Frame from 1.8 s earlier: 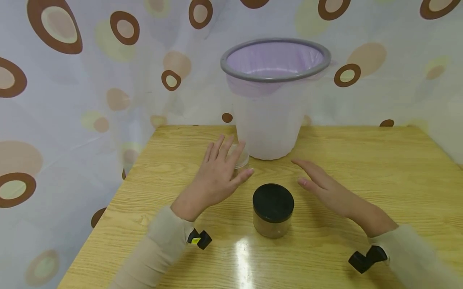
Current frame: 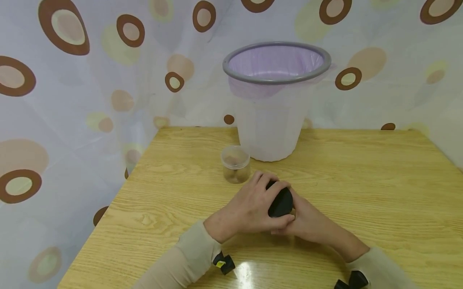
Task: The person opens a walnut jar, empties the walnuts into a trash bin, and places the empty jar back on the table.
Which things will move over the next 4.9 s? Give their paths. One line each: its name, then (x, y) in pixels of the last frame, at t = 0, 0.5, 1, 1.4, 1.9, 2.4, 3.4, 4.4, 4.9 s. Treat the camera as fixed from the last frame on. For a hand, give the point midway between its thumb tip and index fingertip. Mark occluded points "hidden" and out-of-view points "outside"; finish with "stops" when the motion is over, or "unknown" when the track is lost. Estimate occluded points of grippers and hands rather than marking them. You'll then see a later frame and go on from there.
large clear plastic jar: (284, 217) (289, 200) (285, 189) (283, 187) (283, 183) (281, 177) (277, 168) (281, 169) (282, 165)
black round lid: (277, 199) (277, 187) (272, 178) (270, 176) (270, 172) (269, 166) (264, 160) (264, 167) (267, 163)
left hand: (293, 198) (291, 184) (282, 173) (279, 168) (280, 163) (277, 157) (271, 150) (273, 157) (276, 155)
right hand: (274, 202) (276, 189) (273, 181) (273, 178) (276, 176) (276, 172) (274, 168) (279, 168) (279, 166)

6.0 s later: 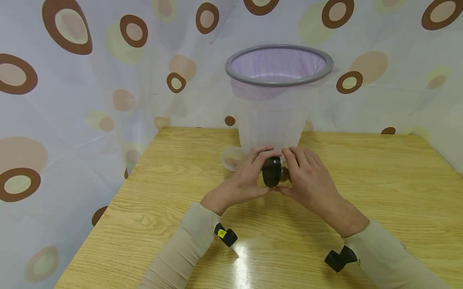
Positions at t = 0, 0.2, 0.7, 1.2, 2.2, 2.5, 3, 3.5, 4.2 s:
large clear plastic jar: (286, 170) (286, 170) (286, 170) (287, 169) (293, 160) (304, 154) (314, 148) (326, 137) (347, 105)
black round lid: (271, 171) (271, 168) (271, 167) (267, 167) (259, 167) (266, 181) (263, 198) stops
left hand: (281, 170) (281, 167) (279, 162) (279, 165) (270, 162) (277, 176) (276, 198) (279, 167) (259, 76)
right hand: (283, 171) (284, 170) (284, 170) (284, 170) (296, 162) (305, 156) (313, 149) (325, 137) (345, 105)

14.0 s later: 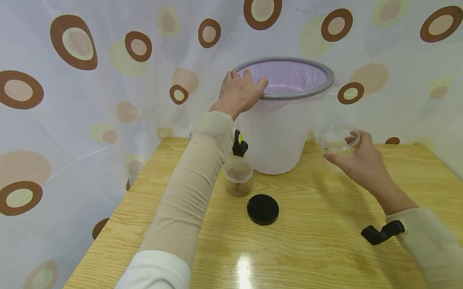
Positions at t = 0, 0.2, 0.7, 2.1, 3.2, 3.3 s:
large clear plastic jar: (339, 147) (335, 154) (330, 166) (328, 178) stops
right hand: (340, 142) (337, 147) (332, 158) (331, 171) (341, 153) (338, 150)

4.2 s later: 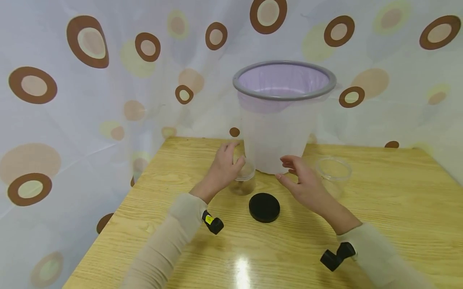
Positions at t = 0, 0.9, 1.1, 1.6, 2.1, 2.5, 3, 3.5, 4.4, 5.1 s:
small walnut jar with translucent lid: (243, 177) (246, 174) (248, 174) (255, 168) (264, 169) (266, 173) (266, 174) (265, 174) (270, 175) (275, 184)
left hand: (246, 149) (254, 165) (256, 164) (263, 157) (270, 155) (271, 162) (268, 162) (267, 161) (273, 164) (276, 175)
right hand: (282, 166) (259, 176) (256, 177) (259, 170) (265, 170) (265, 173) (266, 174) (265, 175) (266, 177) (269, 183)

